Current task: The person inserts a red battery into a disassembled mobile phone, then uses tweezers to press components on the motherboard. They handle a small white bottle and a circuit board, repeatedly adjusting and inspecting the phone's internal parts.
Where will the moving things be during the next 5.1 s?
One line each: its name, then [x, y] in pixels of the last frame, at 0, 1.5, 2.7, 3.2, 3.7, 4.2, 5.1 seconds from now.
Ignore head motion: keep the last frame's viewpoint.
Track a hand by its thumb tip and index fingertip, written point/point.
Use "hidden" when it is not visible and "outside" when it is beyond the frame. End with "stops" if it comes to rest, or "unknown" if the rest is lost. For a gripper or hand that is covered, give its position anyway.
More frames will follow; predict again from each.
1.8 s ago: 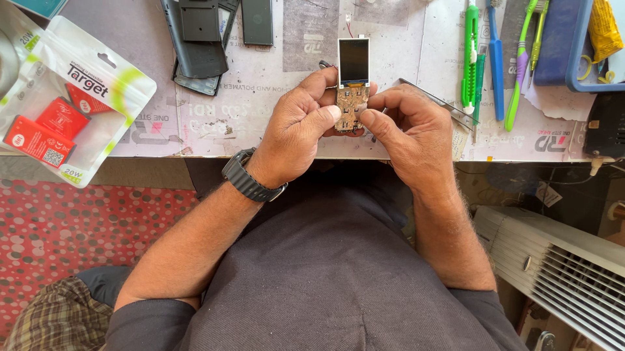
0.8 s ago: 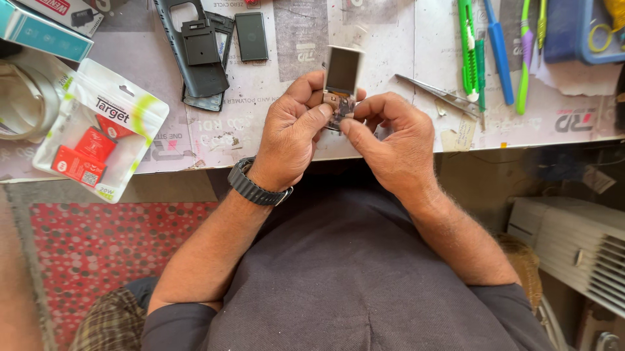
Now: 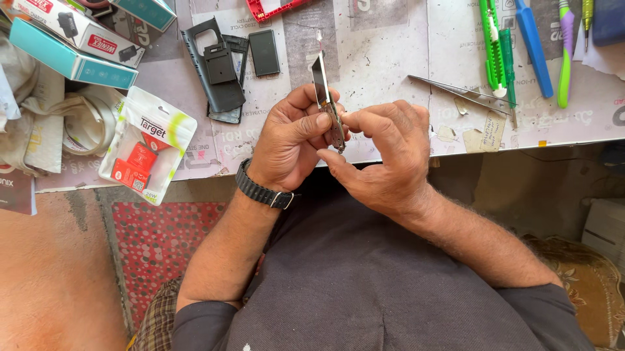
shiny keypad dome sheet: [336, 127] [346, 111] [339, 125] [336, 130] [358, 145] [345, 119] [345, 117]
left hand: [324, 116]/[331, 95] [330, 110]/[337, 99] [317, 93]/[327, 98] [315, 98]/[326, 99] [315, 102]/[323, 107] [317, 99]/[325, 95] [317, 93]/[331, 94]
right hand: [325, 144]/[345, 121] [349, 109]/[359, 102] [345, 123]/[356, 124] [342, 126]/[351, 125] [358, 138]/[369, 135] [354, 118]/[364, 107] [349, 115]/[362, 104]

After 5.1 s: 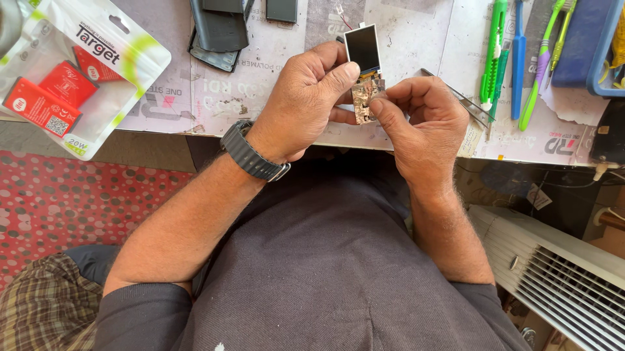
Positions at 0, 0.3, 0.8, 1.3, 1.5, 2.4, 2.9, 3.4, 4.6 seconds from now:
left hand: [354, 66]/[366, 71] [357, 88]/[374, 62] [356, 102]/[377, 58] [356, 102]/[375, 58] [357, 103]/[375, 59] [356, 100]/[374, 61] [360, 100]/[372, 61] stops

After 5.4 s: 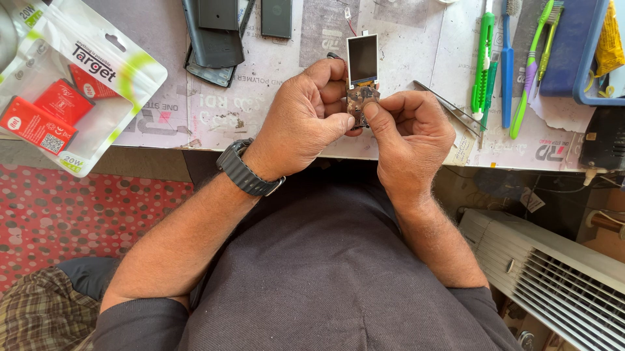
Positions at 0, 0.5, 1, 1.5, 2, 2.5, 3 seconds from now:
right hand: [371, 107]/[384, 104] [370, 106]/[383, 104] [367, 108]/[384, 103] [361, 109]/[377, 102] [363, 110]/[386, 100] [377, 108]/[382, 95] [385, 111]/[381, 97]

